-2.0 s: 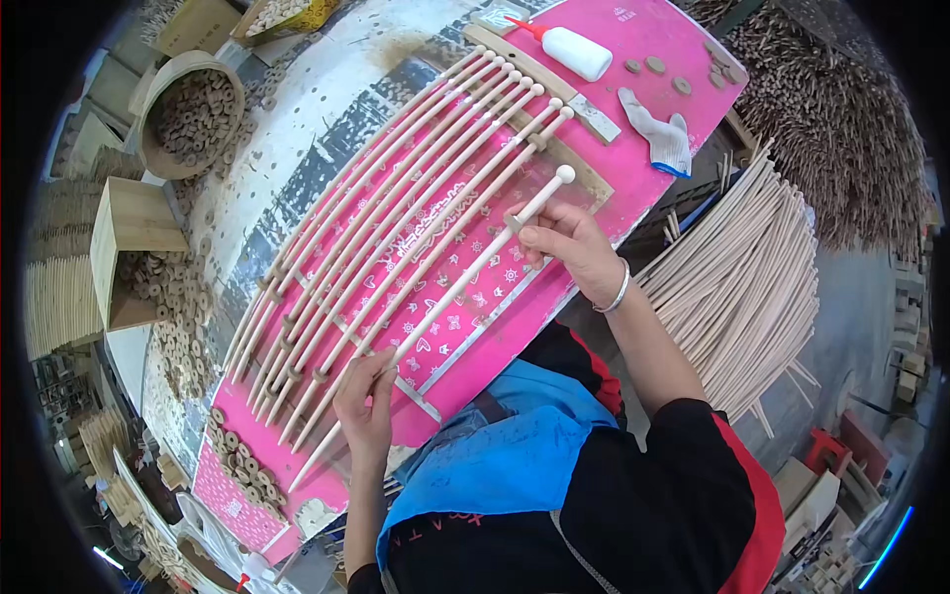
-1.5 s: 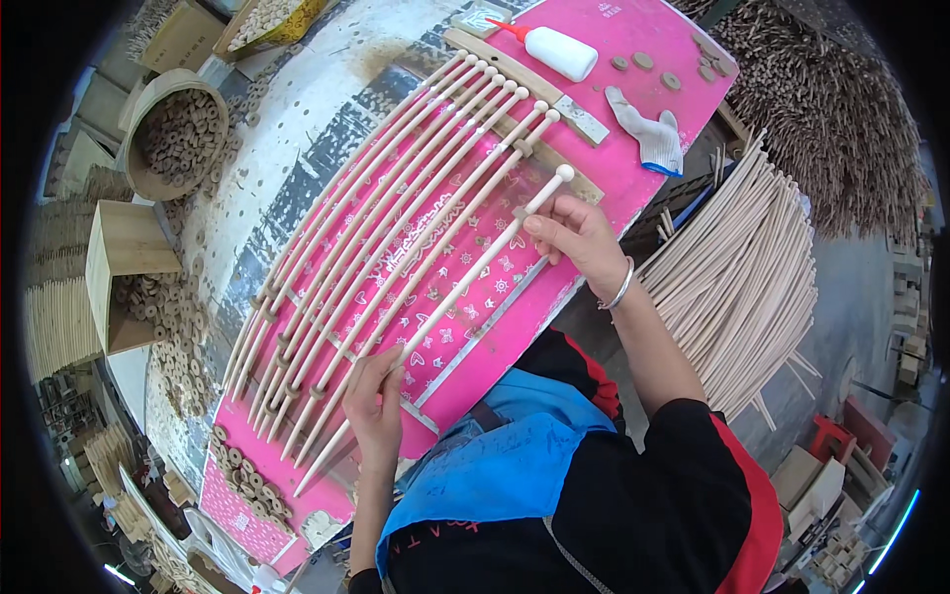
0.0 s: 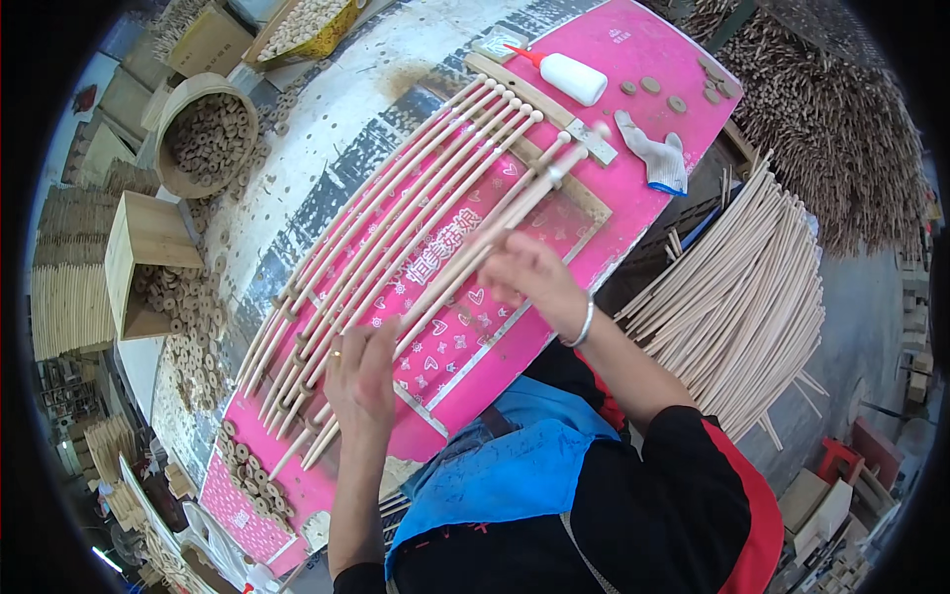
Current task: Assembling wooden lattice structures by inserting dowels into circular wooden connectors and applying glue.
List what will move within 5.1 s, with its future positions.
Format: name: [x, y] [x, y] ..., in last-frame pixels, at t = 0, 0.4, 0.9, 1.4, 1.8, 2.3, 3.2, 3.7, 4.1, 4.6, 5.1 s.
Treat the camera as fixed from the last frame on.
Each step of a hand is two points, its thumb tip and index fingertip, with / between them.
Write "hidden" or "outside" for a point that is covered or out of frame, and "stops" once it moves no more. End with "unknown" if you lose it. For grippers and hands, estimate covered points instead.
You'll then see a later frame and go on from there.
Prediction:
ball-tipped wooden dowel with ring: [445, 285] [451, 294] [428, 315] [442, 308] [442, 317] [446, 328] [467, 311] [464, 307] [469, 300] [477, 294] [477, 294]
ball-tipped wooden dowel with ring: [422, 294] [422, 294] [422, 294] [422, 294] [422, 294] [422, 294] [422, 294] [422, 294] [422, 294] [436, 279] [434, 260]
left hand: [381, 347]/[387, 320] [352, 424]/[339, 395] [386, 379]/[374, 348] [398, 380]/[365, 332] [388, 401]/[379, 368] [395, 396]/[393, 376] [443, 344]/[445, 325] [444, 337]/[443, 317] [416, 326]/[409, 301] [411, 307]/[414, 288] [408, 301]/[411, 281]
right hand: [494, 257]/[480, 248] [498, 237]/[480, 250] [426, 301]/[418, 313] [402, 379]/[390, 365] [489, 257]/[471, 246] [537, 235]/[518, 228] [576, 207]/[588, 206] [571, 205]/[584, 202] [577, 205]/[585, 203] [558, 159]/[554, 145] [538, 167]/[529, 157]

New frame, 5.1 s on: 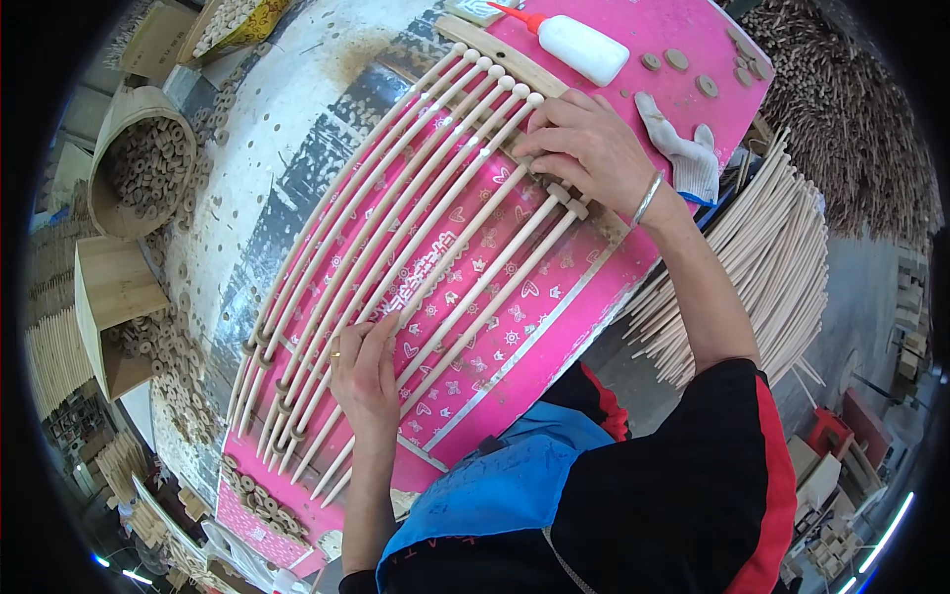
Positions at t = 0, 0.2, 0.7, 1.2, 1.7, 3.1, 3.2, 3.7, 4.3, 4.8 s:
ball-tipped wooden dowel with ring: [450, 322] [449, 322] [432, 312] [420, 309] stops
ball-tipped wooden dowel with ring: [471, 333] [471, 333] [471, 333] [465, 332] [451, 323] [445, 329] stops
ball-tipped wooden dowel with ring: [386, 279] [386, 279] [386, 279] [386, 279] [386, 279] [386, 279] [386, 279] [373, 269] [433, 290] [394, 328]
left hand: [390, 338]/[390, 316] [402, 357]/[392, 330] [410, 352]/[408, 327] [435, 376]/[424, 342] [413, 376]/[422, 343] [345, 348]/[335, 320] [344, 346]/[334, 317] [339, 347]/[334, 332] [322, 464]/[303, 438] [349, 443]/[323, 406]
right hand: [537, 167]/[526, 152] [565, 147]/[562, 135] [588, 166]/[586, 154] [595, 193]/[589, 179] [582, 178]/[579, 168] [570, 201]/[561, 181] [570, 200]/[561, 180] [605, 244]/[604, 229] [453, 286]/[431, 308] [370, 379]/[371, 391]

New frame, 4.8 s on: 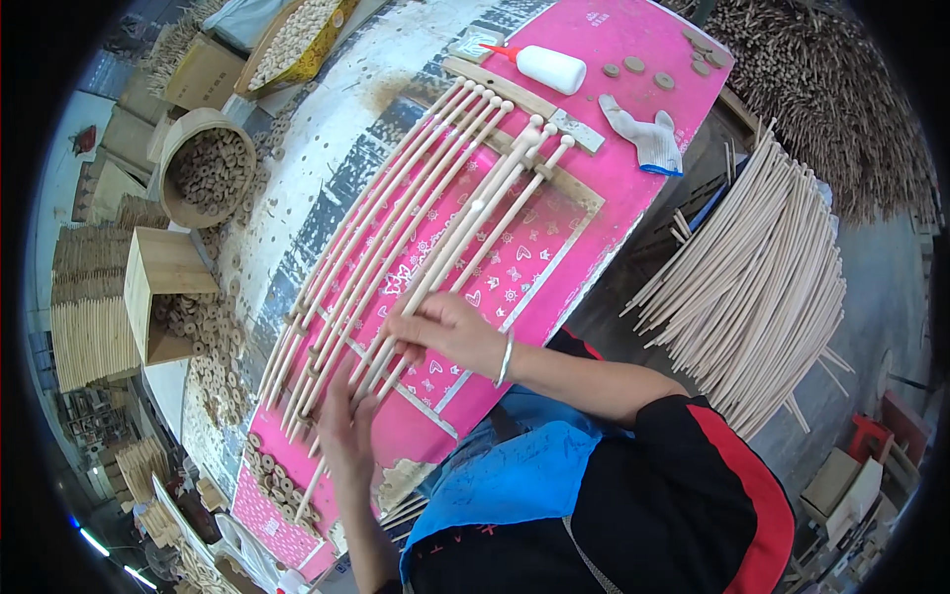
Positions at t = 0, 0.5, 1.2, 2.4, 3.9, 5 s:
ball-tipped wooden dowel with ring: [439, 287] [439, 287] [439, 287] [439, 287] [442, 292] [454, 315]
ball-tipped wooden dowel with ring: [416, 301] [429, 311] [444, 323] [469, 307] [474, 319] [474, 319]
left hand: [366, 399]/[347, 359] [396, 381]/[376, 337] [400, 399]/[397, 380] [446, 336]/[443, 313] [438, 321]/[437, 300] [352, 327]/[353, 302]
right hand: [387, 319]/[389, 339] [411, 360]/[393, 337] [519, 227]/[501, 212] [569, 201]/[570, 179] [550, 176]/[548, 168] [468, 239]/[457, 226]

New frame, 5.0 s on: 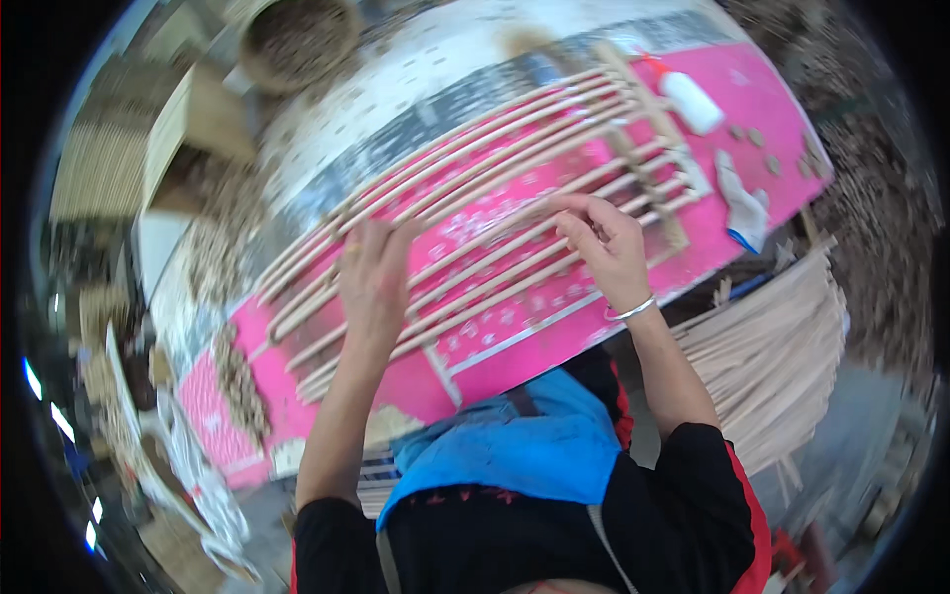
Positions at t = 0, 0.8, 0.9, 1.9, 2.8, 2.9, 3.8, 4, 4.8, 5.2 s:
ball-tipped wooden dowel with ring: [451, 205] [478, 245] [478, 246] [434, 277] [451, 280] [446, 280] [459, 260] [458, 238] [473, 214] [476, 216]
left hand: [399, 254]/[412, 228] [315, 376]/[294, 338] [315, 376]/[295, 338] [401, 336]/[378, 265] [375, 364]/[382, 333] [375, 364]/[380, 333] [398, 312]/[407, 283] [424, 257]/[438, 234] [458, 218]/[476, 194] [456, 219]/[474, 197]
right hand: [562, 219]/[553, 202] [588, 167]/[564, 180] [591, 165]/[568, 178] [454, 247]/[446, 262] [513, 203]/[500, 197] [520, 209]/[501, 200] [612, 183]/[611, 198] [647, 181]/[641, 189] [620, 139]/[611, 125] [615, 142]/[610, 133]

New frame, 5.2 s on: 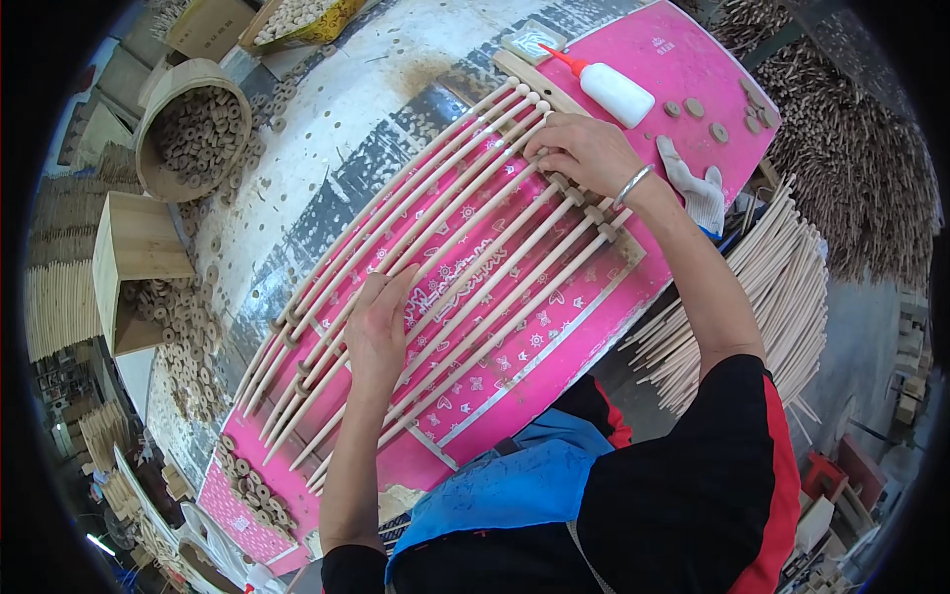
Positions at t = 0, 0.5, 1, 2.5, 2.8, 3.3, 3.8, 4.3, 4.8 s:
ball-tipped wooden dowel with ring: [395, 264] [397, 266] [419, 286] [412, 355] [409, 356] [415, 349] [418, 316] [425, 280] [419, 291]
left hand: [398, 296]/[409, 268] [387, 307]/[389, 274] [358, 367]/[366, 328] [381, 430]/[361, 384] [380, 422]/[377, 390] [386, 411]/[387, 382] [392, 362]/[397, 335] [423, 294]/[429, 266] [403, 291]/[406, 259]
right hand: [542, 161]/[534, 151] [547, 157]/[541, 149] [461, 235]/[446, 251] [469, 288]/[454, 268] [488, 281]/[474, 268] [512, 267]/[504, 264] [560, 218]/[553, 218] [594, 216]/[581, 215] [588, 229]/[573, 225]

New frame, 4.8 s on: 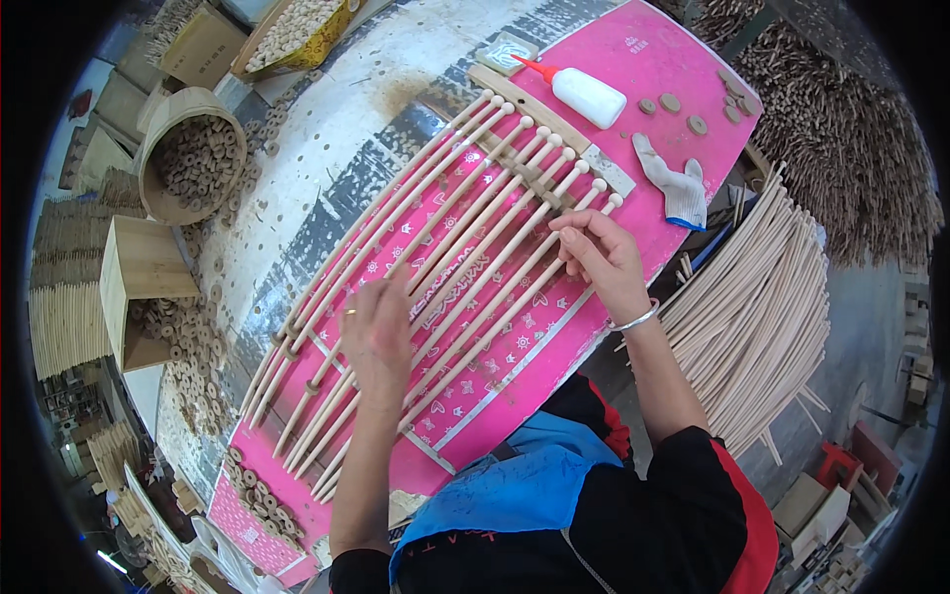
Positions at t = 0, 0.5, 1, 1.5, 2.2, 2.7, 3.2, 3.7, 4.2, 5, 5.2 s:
ball-tipped wooden dowel with ring: [386, 276] [373, 277] [398, 307] [386, 342] [394, 351] [389, 351] [396, 342] [369, 292] [388, 269] [368, 292] [368, 292]
ball-tipped wooden dowel with ring: [353, 255] [353, 255] [353, 255] [353, 255] [353, 255] [353, 255] [353, 255] [353, 255] [353, 255] [352, 266] [386, 317]
left hand: [394, 301]/[396, 271] [348, 313]/[350, 294] [325, 444]/[305, 418] [353, 411]/[339, 383] [358, 418]/[341, 380] [358, 410]/[353, 389] [361, 391]/[359, 367] [360, 316]/[362, 295] [388, 274]/[389, 258] [331, 308]/[339, 277] [339, 376]/[340, 343]
right hand: [566, 230]/[552, 228] [490, 267]/[479, 259] [432, 255]/[417, 276] [366, 350]/[361, 362] [440, 263]/[431, 254] [461, 259]/[450, 247] [486, 237]/[478, 240] [526, 188]/[521, 200] [541, 202]/[529, 212] [465, 256]/[451, 244] [404, 280]/[389, 285]

